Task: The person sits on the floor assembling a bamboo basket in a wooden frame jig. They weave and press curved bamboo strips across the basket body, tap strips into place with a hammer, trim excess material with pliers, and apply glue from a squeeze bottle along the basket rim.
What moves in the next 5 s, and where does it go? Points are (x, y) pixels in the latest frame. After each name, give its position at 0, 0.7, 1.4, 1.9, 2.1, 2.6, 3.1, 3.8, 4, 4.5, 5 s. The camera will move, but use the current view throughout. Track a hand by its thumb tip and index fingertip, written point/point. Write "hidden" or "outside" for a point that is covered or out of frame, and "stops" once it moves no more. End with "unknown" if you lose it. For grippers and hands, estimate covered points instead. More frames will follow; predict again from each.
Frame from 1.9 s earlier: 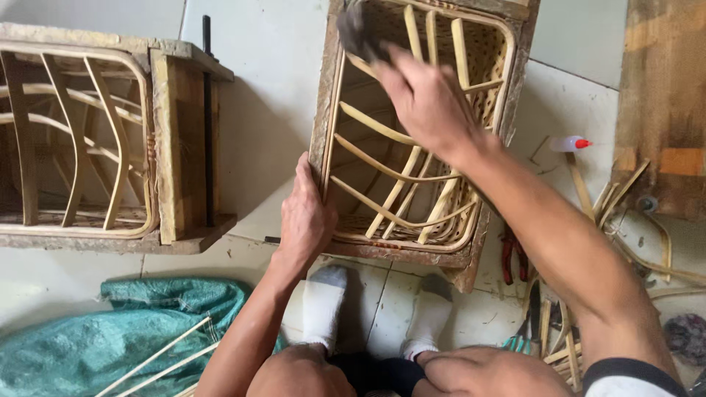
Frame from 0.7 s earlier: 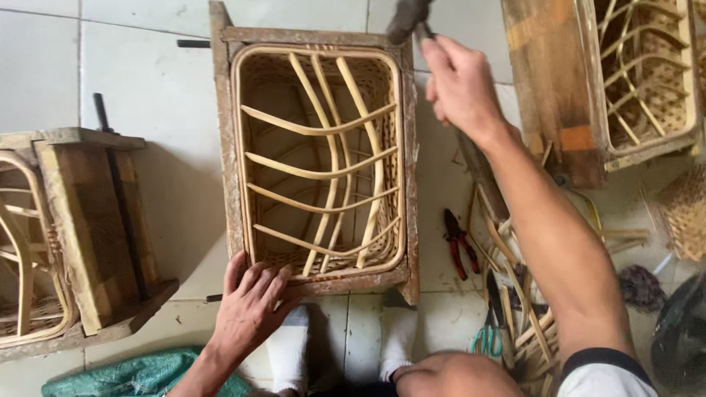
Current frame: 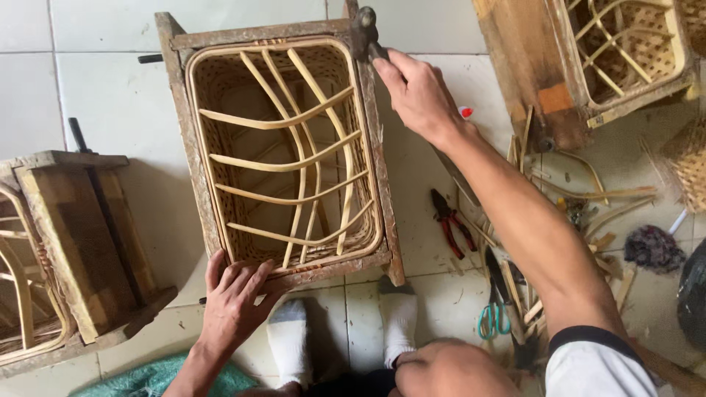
hammer: (370, 40) (409, 261) (342, 280) (302, 277) (309, 277) (249, 288) (213, 249) (442, 271) (439, 273) (399, 283) (435, 255)
bamboo basket in wooden jig: (285, 157) (285, 157) (285, 157) (285, 157) (285, 157) (285, 157) (285, 157) (288, 172) (280, 196) stops
left hand: (280, 288)/(270, 259) (274, 294)/(292, 267) (283, 284)/(262, 261) (252, 251)/(227, 225) (250, 251)/(229, 222) (204, 244)/(236, 223) (198, 261)/(219, 237) (280, 299)/(270, 274) (282, 325)/(271, 295) (283, 321)/(276, 296) (242, 312)/(202, 282)
right hand: (382, 64)/(383, 78) (426, 285)/(425, 259) (369, 297)/(356, 264) (342, 290)/(318, 262) (349, 293)/(326, 263) (290, 291)/(265, 263) (260, 253)/(241, 227) (446, 291)/(456, 280) (435, 308)/(434, 297) (422, 300)/(419, 278) (437, 272)/(447, 259)

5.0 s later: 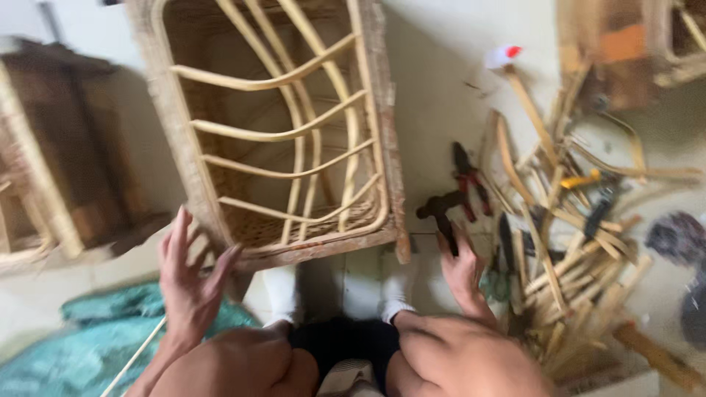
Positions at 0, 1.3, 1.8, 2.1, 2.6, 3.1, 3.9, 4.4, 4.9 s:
hammer: (443, 217) (380, 266) stops
red-handled pliers: (468, 180) (366, 211) (286, 219) (282, 222) (289, 227) (507, 100) (443, 144) stops
glue bottle with red cap: (503, 56) (503, 56) (503, 56) (503, 56) (503, 56) (503, 56) (503, 56) (502, 35) outside
bamboo basket in wooden jig: (276, 127) (280, 106) stops
left hand: (232, 248)/(191, 212) (245, 233)/(234, 200) (257, 232)/(236, 195) (260, 233)/(234, 197) (254, 232)/(239, 199) (225, 201)/(224, 173) (194, 136)/(204, 150) (196, 125)/(209, 144) (196, 12)/outside
right hand: (442, 235)/(455, 222) (415, 228)/(377, 201) (329, 222)/(298, 201) (315, 227)/(307, 204) (341, 224)/(327, 207) (497, 147)/(496, 134) (462, 140)/(476, 126) (489, 15)/(510, 9) (336, 20)/outside

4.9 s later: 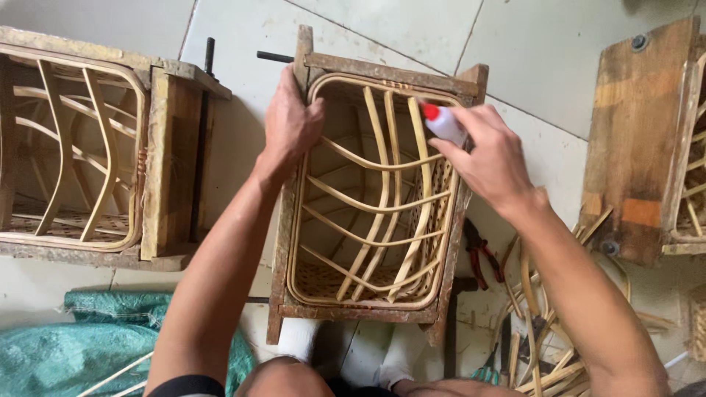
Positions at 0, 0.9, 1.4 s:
glue bottle with red cap: (445, 124) (399, 86) (396, 85)
right hand: (435, 145)/(447, 116) (408, 102)/(411, 76) (406, 100)/(409, 75)

